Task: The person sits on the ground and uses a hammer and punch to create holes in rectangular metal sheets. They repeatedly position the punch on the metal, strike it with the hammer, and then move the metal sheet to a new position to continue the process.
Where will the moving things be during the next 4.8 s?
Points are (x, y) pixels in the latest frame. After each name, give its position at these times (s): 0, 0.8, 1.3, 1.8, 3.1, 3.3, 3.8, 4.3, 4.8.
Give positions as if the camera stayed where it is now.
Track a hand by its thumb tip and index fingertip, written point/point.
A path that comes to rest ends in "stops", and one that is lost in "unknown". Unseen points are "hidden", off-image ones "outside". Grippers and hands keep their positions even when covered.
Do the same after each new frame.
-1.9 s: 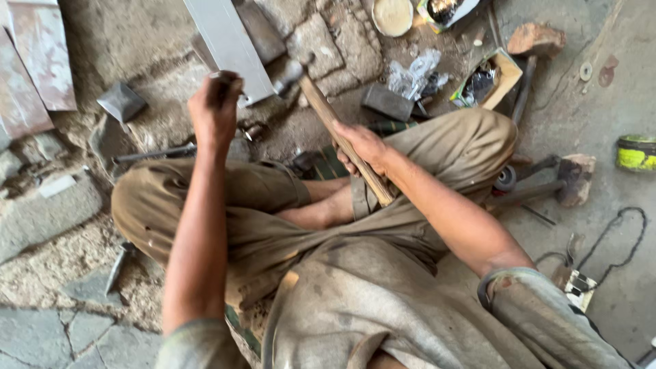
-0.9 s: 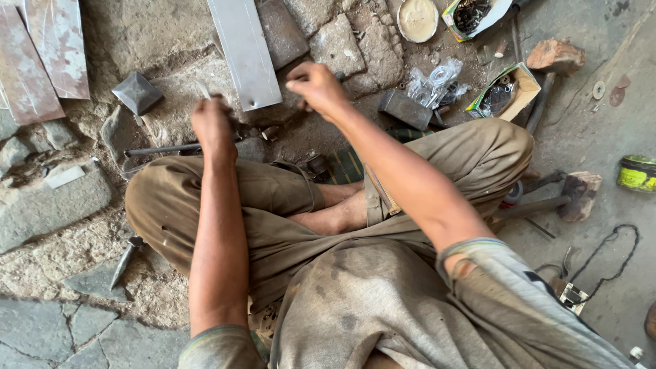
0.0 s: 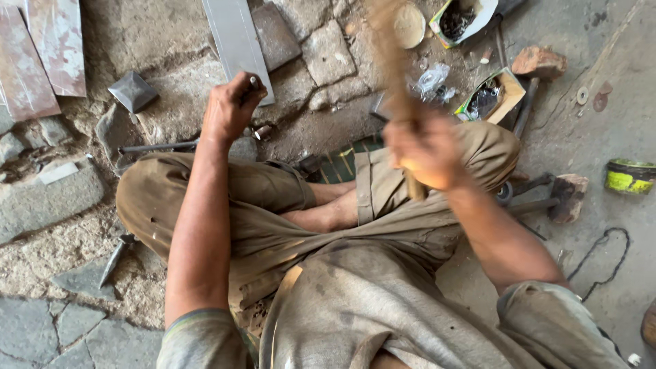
ball-peen hammer with wooden handle: (398, 87) (309, 103) (344, 123) (300, 109) (341, 127) (341, 126) (340, 123) (348, 131) (378, 63)
rectangular grey metal sheet: (235, 41) (235, 41) (235, 41) (235, 41) (195, 2) stops
thin pointed steel punch: (250, 86) (242, 78) (237, 73) (247, 93) (206, 58) (229, 109) hidden hidden hidden
left hand: (262, 91)/(256, 83) (261, 94)/(261, 86) (246, 71)/(240, 67) (259, 99)/(254, 96) (230, 65)/(201, 71) (241, 112)/(236, 99) (216, 133)/(215, 130) (255, 36)/(248, 28) (260, 50)/(255, 41)
right hand: (402, 127)/(390, 120) (334, 147)/(352, 139) (348, 140)/(346, 151) (330, 152)/(343, 150) (347, 140)/(346, 156) (346, 138)/(344, 153) (344, 136)/(342, 149) (348, 146)/(349, 158) (381, 110)/(371, 115)

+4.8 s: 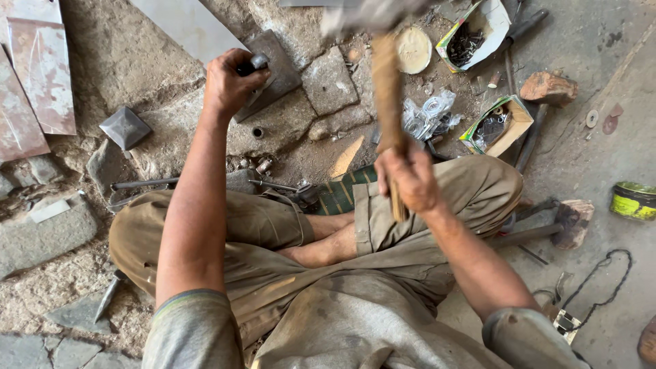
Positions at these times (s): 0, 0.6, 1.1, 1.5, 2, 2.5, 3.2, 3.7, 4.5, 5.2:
ball-peen hammer with wooden handle: (388, 103) (355, 92) (361, 129) (360, 121) (557, 126) (336, 113) (618, 140) (478, 84) (303, 96) (470, 49)
rectangular grey metal sheet: (192, 28) (192, 28) (192, 28) (192, 28) (192, 28) (192, 28) (180, 44) (175, 49) (170, 40) (170, 44)
thick cylindrical steel punch: (253, 66) (244, 60) (236, 72) (242, 75) (247, 81) (240, 83) hidden hidden hidden hidden
left hand: (265, 74)/(260, 64) (258, 65)/(252, 59) (248, 78)/(243, 73) (252, 83)/(249, 73) (258, 85)/(250, 79) (258, 93)/(249, 90) (220, 71)/(190, 71) (218, 70)/(190, 73) (215, 64)/(187, 69) (215, 61)/(186, 68)
right hand: (391, 153)/(380, 154) (368, 132)/(364, 141) (370, 171)/(366, 175) (371, 165)/(365, 166) (483, 190)/(447, 150) (355, 155)/(358, 157) (571, 171)/(559, 115) (373, 152)/(370, 141) (326, 137)/(332, 142) (400, 137)/(383, 132)

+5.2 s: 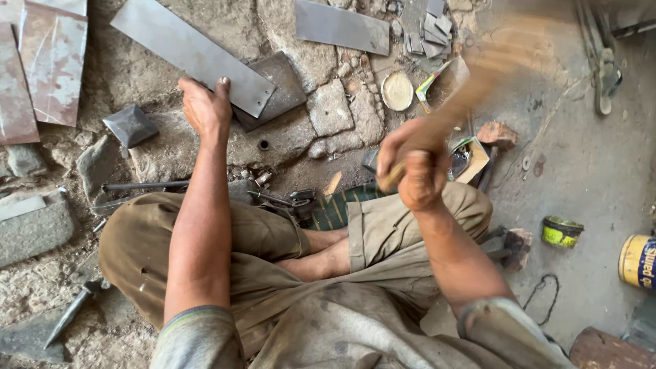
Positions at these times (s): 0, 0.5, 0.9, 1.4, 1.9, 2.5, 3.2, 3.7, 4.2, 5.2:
ball-peen hammer with wooden handle: (466, 94) (385, 116) (374, 121) (312, 128) (321, 116) (303, 135) (295, 142) (302, 133) (308, 119) (333, 177)
rectangular grey metal sheet: (193, 54) (167, 31) (218, 58) (210, 49) (209, 51) (208, 45) (191, 47) (188, 48) (191, 58) (263, 77)
left hand: (225, 76)/(195, 79) (211, 66)/(188, 61) (231, 78)/(186, 70) (236, 78)/(197, 73) (237, 78)/(196, 71) (237, 75)/(197, 67) (224, 74)/(186, 68) (224, 75)/(185, 70) (222, 81)/(183, 75) (272, 106)/(262, 78)
right hand: (406, 159)/(388, 154) (378, 163)/(367, 164) (373, 166)/(362, 164) (328, 146)/(336, 154) (340, 156)/(338, 160) (328, 159)/(329, 165) (321, 170)/(328, 165) (318, 157)/(329, 163) (319, 143)/(326, 152) (340, 183)/(331, 205)

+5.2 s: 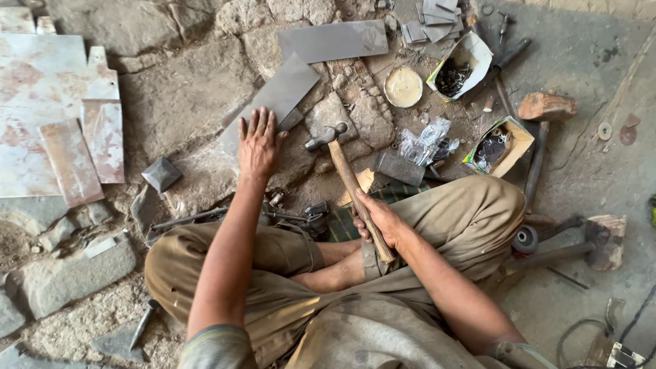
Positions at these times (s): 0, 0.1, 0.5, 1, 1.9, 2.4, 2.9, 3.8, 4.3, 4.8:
ball-peen hammer with wooden handle: (352, 184) (351, 185) (349, 180) (346, 179) (332, 125) (339, 119) (321, 121) (372, 92) (360, 55) (357, 135)
rectangular grey metal sheet: (269, 105) (275, 97) (282, 94) (284, 98) (276, 104) (257, 115) (255, 114) (222, 151) stops
small square domed metal block: (161, 174) (161, 174) (161, 174) (163, 169) (273, 121) (234, 145) (263, 121) (279, 110) (269, 94) (279, 100)
left hand: (284, 127)/(271, 105) (290, 120)/(281, 98) (288, 126)/(282, 99) (187, 178)/(152, 156) (290, 140)/(266, 111) (254, 161)/(227, 133) (280, 136)/(260, 111) (292, 131)/(273, 98) (286, 115)/(264, 79) (296, 122)/(273, 94)
right hand: (359, 190)/(355, 213) (360, 189)/(355, 214) (360, 183)/(354, 206) (343, 162)/(337, 178) (349, 153)/(342, 153) (356, 140)/(346, 146) (336, 137)/(333, 144) (378, 148)/(358, 145) (378, 109)/(356, 105) (367, 140)/(361, 160)

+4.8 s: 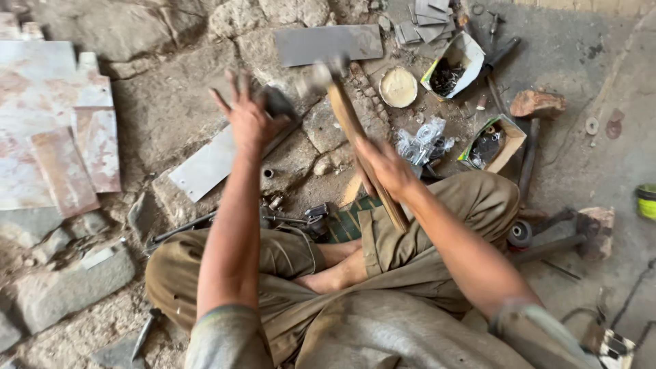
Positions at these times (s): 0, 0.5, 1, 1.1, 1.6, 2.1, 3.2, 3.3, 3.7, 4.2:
ball-peen hammer with wooden handle: (356, 135) (364, 202) (364, 211) (368, 220) stops
rectangular grey metal sheet: (222, 156) (228, 134) (23, 150) (61, 167) stops
rectangular grey metal sheet: (328, 44) (328, 44) (328, 44) (328, 44) (327, 49) (224, 158) (240, 108) (241, 113) stops
thin pointed steel punch: hidden hidden hidden hidden hidden hidden hidden hidden (279, 196) (229, 154)
small square domed metal block: (275, 103) (303, 162) (303, 162) (303, 162) (303, 162) (303, 162) (303, 162) (303, 162) (302, 162) (314, 198)
left hand: (292, 124)/(268, 96) (220, 151)/(219, 139) (60, 167)/outside (158, 160)/(135, 158) (204, 152)/(195, 140) (226, 154)/(238, 143) (203, 119)/(199, 114) (254, 176)/(257, 173) (292, 208)/(288, 212) (245, 161)/(242, 157)
right hand: (365, 140)/(359, 160) (361, 189)/(357, 203) (353, 173)/(363, 154) (337, 124)/(347, 114) (315, 81)/(299, 26) (280, 184)/(245, 194) (275, 127)/(275, 122) (269, 134)/(269, 133) (310, 170)/(299, 144) (280, 147)/(281, 145)

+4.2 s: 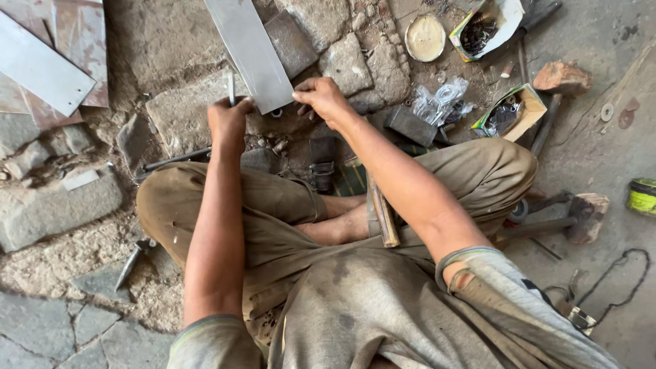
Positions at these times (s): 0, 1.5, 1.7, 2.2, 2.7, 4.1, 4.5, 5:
ball-peen hammer with wooden handle: (377, 195) (372, 159) (370, 128) (346, 121) (348, 126) (366, 157) (362, 154) (570, 106)
rectangular grey metal sheet: (248, 46) (252, 66) stops
thin pointed steel punch: (232, 92) (259, 90) (267, 92) (270, 97) (270, 95) (240, 95) (252, 93) (270, 84)
left hand: (248, 102)/(246, 98) (264, 87)/(256, 89) (278, 98)/(269, 95) (280, 100)/(276, 95) (278, 100)/(273, 97) (233, 91)/(228, 87) (255, 86)/(249, 86) (280, 88)/(272, 87)
right hand: (289, 92)/(290, 89) (365, 161)/(362, 164) (378, 162)/(382, 156) (365, 141)/(366, 148) (362, 154)/(368, 160) (350, 128)/(366, 111) (365, 158)/(355, 165) (504, 167)/(484, 132)

